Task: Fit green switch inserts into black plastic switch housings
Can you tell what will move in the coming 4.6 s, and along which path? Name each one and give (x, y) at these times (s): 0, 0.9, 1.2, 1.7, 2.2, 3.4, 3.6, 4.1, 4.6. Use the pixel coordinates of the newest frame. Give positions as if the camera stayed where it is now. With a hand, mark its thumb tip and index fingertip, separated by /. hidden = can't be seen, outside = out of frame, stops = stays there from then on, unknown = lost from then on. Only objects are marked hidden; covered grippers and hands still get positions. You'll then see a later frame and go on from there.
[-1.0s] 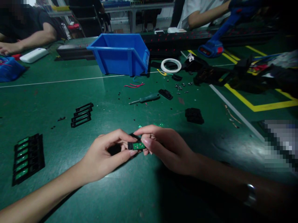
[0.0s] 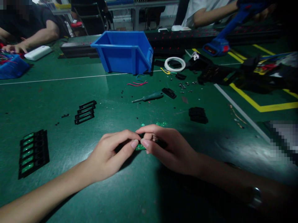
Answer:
black plastic switch housing: (139, 145) (136, 144) (137, 143) (135, 135) (137, 132) (138, 143) stops
small green circuit board insert: (140, 147) (140, 145) (139, 145) (137, 136) (139, 132) (140, 143) (140, 143) (141, 140) (139, 140)
left hand: (137, 143)/(143, 144) (139, 148)/(145, 143) (139, 147)/(145, 141) (137, 138)/(141, 134) (136, 140)/(141, 129) (142, 153)/(141, 139) (142, 153)/(142, 139) (142, 151)/(143, 138) (142, 150)/(142, 137)
right hand: (143, 145)/(136, 137) (143, 142)/(136, 136) (143, 143)/(136, 136) (144, 134)/(144, 131) (142, 142)/(145, 131) (143, 154)/(139, 140) (143, 154)/(139, 142) (143, 150)/(141, 138) (142, 151)/(140, 139)

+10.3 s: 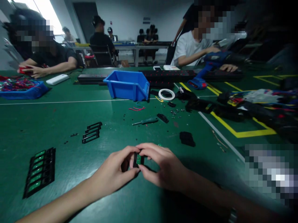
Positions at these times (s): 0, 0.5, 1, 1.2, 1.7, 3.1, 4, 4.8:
left hand: (138, 168)/(142, 156) (140, 167)/(141, 157) (138, 161)/(140, 158) (138, 161)/(140, 159) (138, 163)/(139, 158) (136, 165)/(138, 151) (136, 167)/(140, 154) (137, 168)/(140, 154)
right hand: (142, 166)/(138, 157) (142, 167)/(136, 160) (139, 168)/(134, 161) (139, 168)/(135, 161) (139, 170)/(134, 163) (140, 167)/(136, 160) stops

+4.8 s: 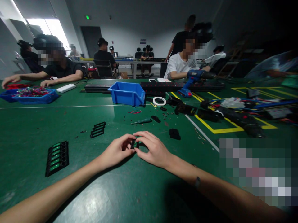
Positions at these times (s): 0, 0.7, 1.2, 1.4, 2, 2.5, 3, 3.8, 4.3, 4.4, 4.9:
small green circuit board insert: (136, 144) (137, 144) (136, 146) (136, 146) (136, 144) (138, 141) (141, 135) (136, 144) stops
right hand: (138, 149)/(135, 143) (139, 149)/(136, 144) (138, 151)/(137, 145) (137, 150)/(137, 145) (138, 144)/(138, 145) (140, 139)/(140, 141) (144, 135)/(144, 136) (136, 142)/(138, 143) stops

